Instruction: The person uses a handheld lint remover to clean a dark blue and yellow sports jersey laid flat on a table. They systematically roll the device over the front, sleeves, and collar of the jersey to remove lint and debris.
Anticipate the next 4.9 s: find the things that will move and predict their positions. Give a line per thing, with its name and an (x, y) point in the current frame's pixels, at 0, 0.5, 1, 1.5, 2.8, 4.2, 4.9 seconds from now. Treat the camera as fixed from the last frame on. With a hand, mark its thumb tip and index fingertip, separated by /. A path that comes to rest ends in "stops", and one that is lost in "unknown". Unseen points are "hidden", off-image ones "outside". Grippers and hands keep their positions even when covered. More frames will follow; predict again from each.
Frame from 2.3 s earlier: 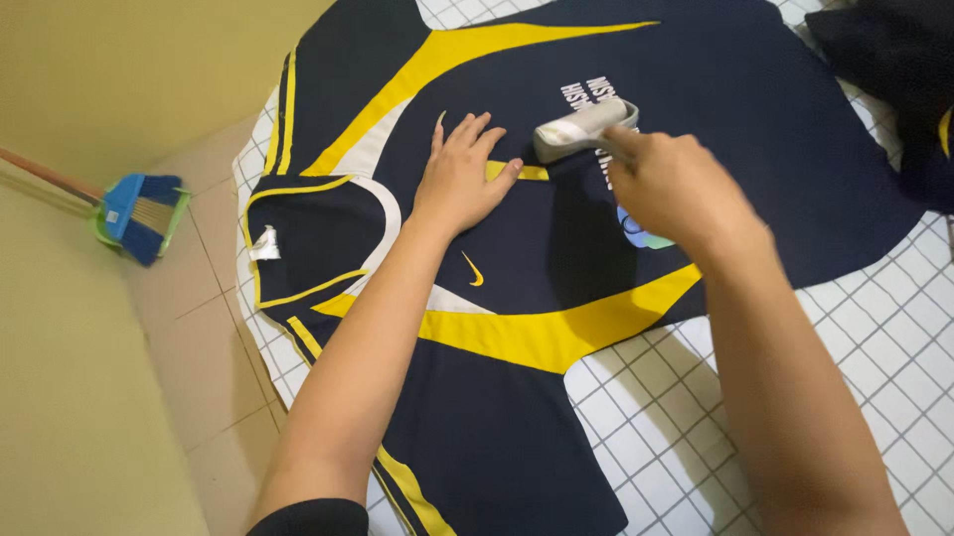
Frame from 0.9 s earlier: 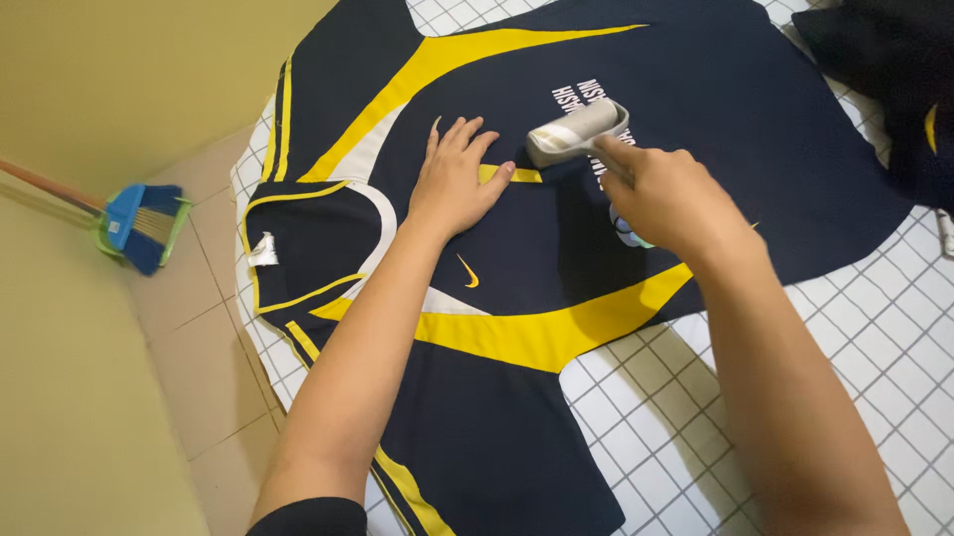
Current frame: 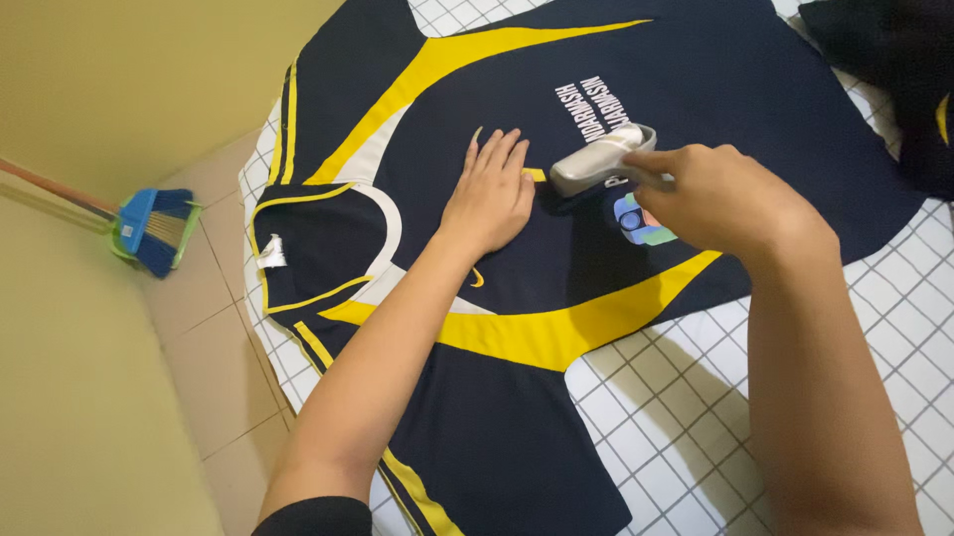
gray handheld lint roller: (604, 159) (585, 136) (570, 119) (581, 135) (667, 152) (627, 119) (624, 118)
left hand: (527, 180)/(521, 140) (537, 189)/(506, 123) (538, 188)/(497, 109) (528, 183)/(520, 146) (556, 202)/(562, 174) (557, 216)/(565, 184) (553, 217)/(561, 184)
right hand: (646, 197)/(645, 165) (621, 176)/(612, 141) (603, 157)/(596, 125) (614, 173)/(601, 140) (725, 181)/(709, 139) (664, 160)/(661, 122) (654, 179)/(652, 132)

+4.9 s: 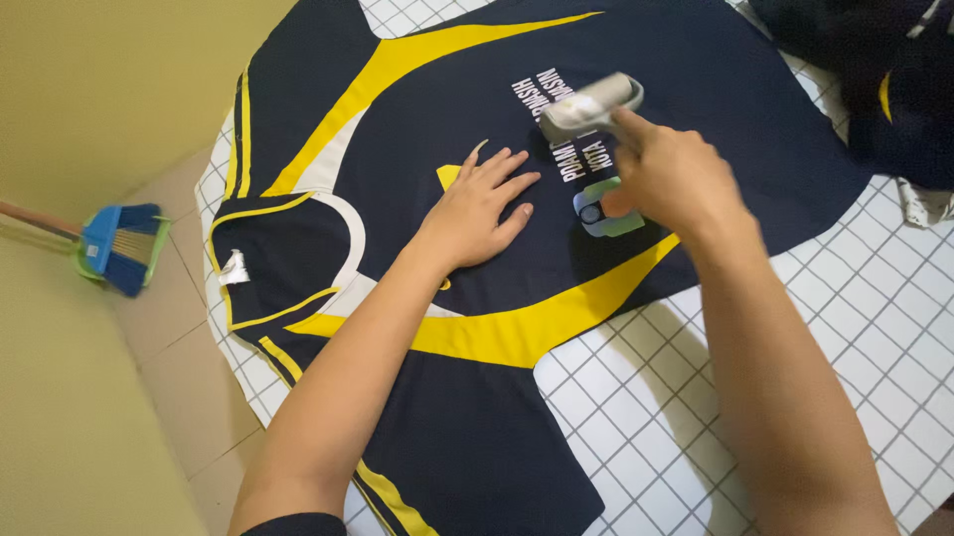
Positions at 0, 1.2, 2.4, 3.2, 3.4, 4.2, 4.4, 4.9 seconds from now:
gray handheld lint roller: (593, 107) (610, 132) (585, 100) (606, 127) (618, 139) (589, 106) (586, 99) (675, 106)
right hand: (626, 167)/(622, 120) (657, 171)/(638, 132) (618, 152)/(611, 104) (646, 165)/(635, 124) (665, 176)/(647, 136) (624, 146)/(615, 106) (618, 146)/(609, 105) (725, 127)/(710, 98)

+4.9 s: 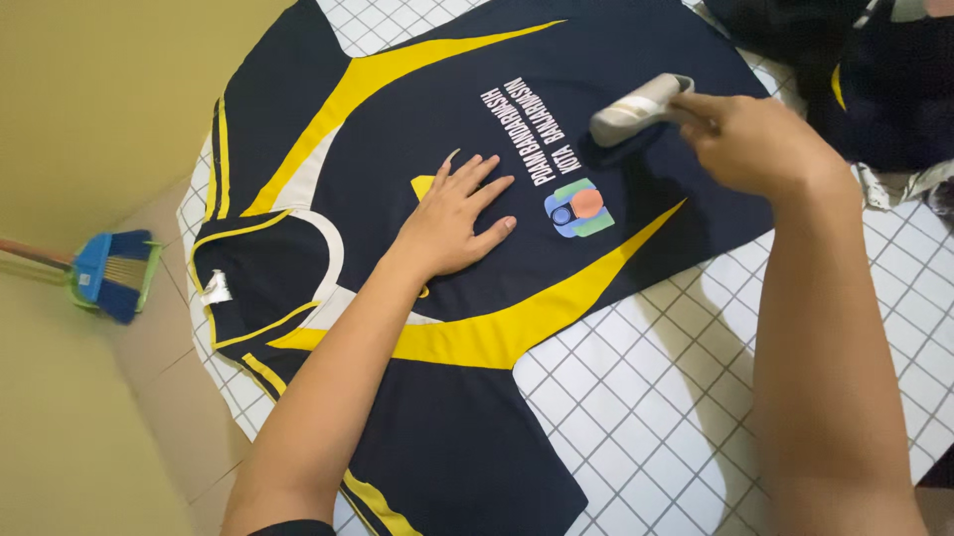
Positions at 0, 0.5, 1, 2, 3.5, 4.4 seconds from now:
gray handheld lint roller: (642, 109) (630, 96) (624, 90) (620, 88) (625, 89) (615, 80)
right hand: (691, 127)/(676, 99) (671, 135)/(657, 92) (666, 124)/(656, 85) (655, 130)/(644, 81) (663, 128)/(653, 84) (649, 121)/(644, 79)

